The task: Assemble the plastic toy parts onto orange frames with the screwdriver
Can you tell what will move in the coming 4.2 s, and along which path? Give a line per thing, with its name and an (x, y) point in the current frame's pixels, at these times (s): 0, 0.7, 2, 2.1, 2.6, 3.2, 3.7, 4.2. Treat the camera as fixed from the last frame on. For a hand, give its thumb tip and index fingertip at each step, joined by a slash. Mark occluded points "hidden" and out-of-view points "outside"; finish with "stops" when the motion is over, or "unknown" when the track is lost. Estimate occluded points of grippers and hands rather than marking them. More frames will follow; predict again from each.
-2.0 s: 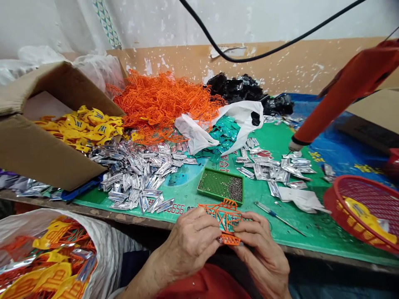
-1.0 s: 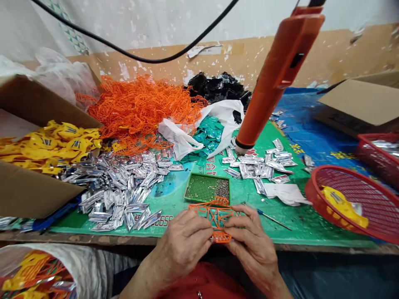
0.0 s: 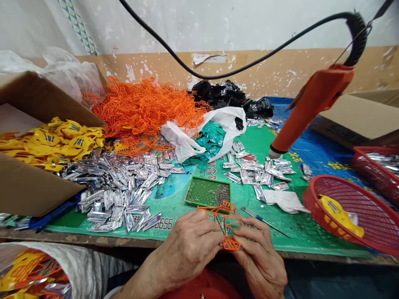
orange plastic toy frame with teal insert: (224, 224) (218, 222) (217, 225) (217, 226) (219, 226) (223, 228) (207, 259) (191, 248)
silver plastic toy part: hidden hidden (217, 250) (217, 251) (215, 249) (212, 247) (210, 268) (203, 225)
left hand: (220, 239)/(222, 245) (212, 239)/(218, 243) (207, 244)/(216, 248) (207, 244)/(215, 249) (210, 237)/(220, 247) (212, 239)/(221, 231) (213, 279)/(206, 286) (204, 230)/(202, 247)
right hand: (236, 245)/(230, 241) (229, 242)/(225, 240) (230, 251)/(225, 252) (229, 251)/(223, 252) (231, 250)/(224, 253) (236, 251)/(228, 254) (212, 270)/(218, 276) (203, 227)/(209, 231)

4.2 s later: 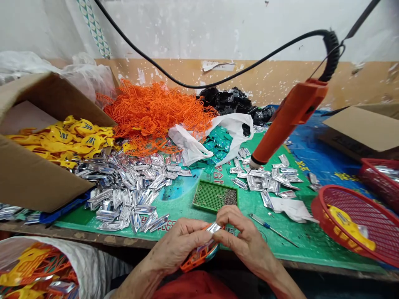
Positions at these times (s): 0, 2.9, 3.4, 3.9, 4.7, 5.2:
orange plastic toy frame with teal insert: (202, 252) hidden hidden (211, 227) (206, 238) (209, 239)
orange electric screwdriver: (287, 121) (260, 158) (258, 162) (257, 163) (278, 150) (282, 163)
right hand: (213, 230)/(219, 235) (217, 183)/(221, 183) (213, 185)/(218, 186) (212, 187)/(215, 180) (238, 178)/(243, 166) (236, 196)/(247, 156)

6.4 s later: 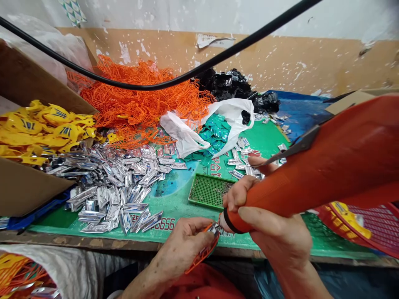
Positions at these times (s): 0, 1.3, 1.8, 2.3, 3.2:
orange plastic toy frame with teal insert: (204, 249) (178, 216) hidden hidden (189, 223)
orange electric screwdriver: (318, 169) (270, 155) (264, 160) (264, 160) (274, 150)
silver plastic toy part: (213, 229) (173, 209) hidden hidden (183, 217)
left hand: (223, 231)/(228, 240) (176, 206)/(179, 201) unknown
right hand: (234, 207)/(247, 167) (216, 181)/(220, 178) (212, 184)/(218, 181) (208, 185)/(215, 179) (220, 179)/(227, 169)

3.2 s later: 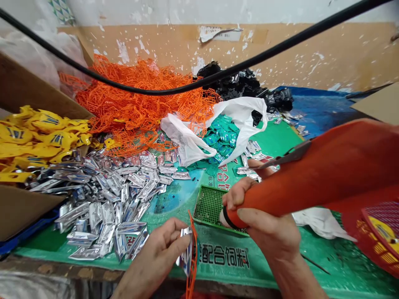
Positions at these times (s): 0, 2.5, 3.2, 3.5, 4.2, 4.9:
orange plastic toy frame with teal insert: (193, 257) (184, 278) (209, 282) outside outside (157, 280)
orange electric screwdriver: (318, 176) hidden hidden outside stops
silver plastic toy part: (185, 248) (184, 258) (194, 284) hidden hidden hidden
silver plastic toy part: hidden hidden hidden hidden (150, 238) (162, 255)
left hand: (195, 232)/(193, 242) (193, 240)/(191, 243) (192, 286)/(198, 252) outside outside outside/(170, 265)
right hand: (234, 209)/(243, 195) outside/(201, 274) unknown

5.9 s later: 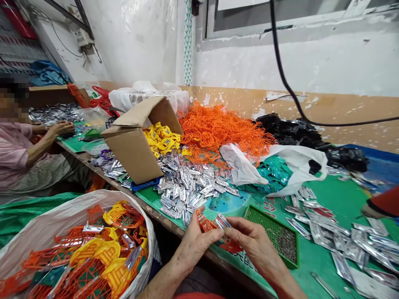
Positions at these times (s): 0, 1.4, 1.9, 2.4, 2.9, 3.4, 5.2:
orange plastic toy frame with teal insert: (213, 231) (203, 223) (209, 221) (214, 217) (217, 225) (215, 226) (91, 260)
silver plastic toy part: (223, 223) (232, 190) hidden hidden hidden hidden hidden
silver plastic toy part: hidden hidden (232, 193) (233, 208) (228, 217) (230, 219) hidden
left hand: (222, 229)/(207, 208) (202, 211)/(191, 204) (209, 210)/(198, 202) (213, 210)/(197, 198) (219, 216)/(203, 202) (220, 217)/(205, 204) (69, 256)/(79, 246)
right hand: (224, 228)/(218, 222) (233, 193)/(235, 190) (230, 192)/(233, 190) (231, 209)/(238, 212) (230, 218)/(233, 221) (229, 220)/(230, 220) unknown

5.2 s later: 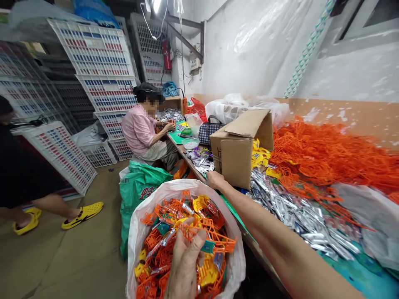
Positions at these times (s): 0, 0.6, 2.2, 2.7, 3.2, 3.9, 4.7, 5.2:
orange plastic toy frame with teal insert: (206, 239) (240, 245) hidden hidden outside outside outside outside
silver plastic toy part: hidden (276, 229) hidden hidden outside outside outside outside
left hand: (200, 227)/(191, 219) (244, 240)/(223, 224) outside/(329, 259) unknown

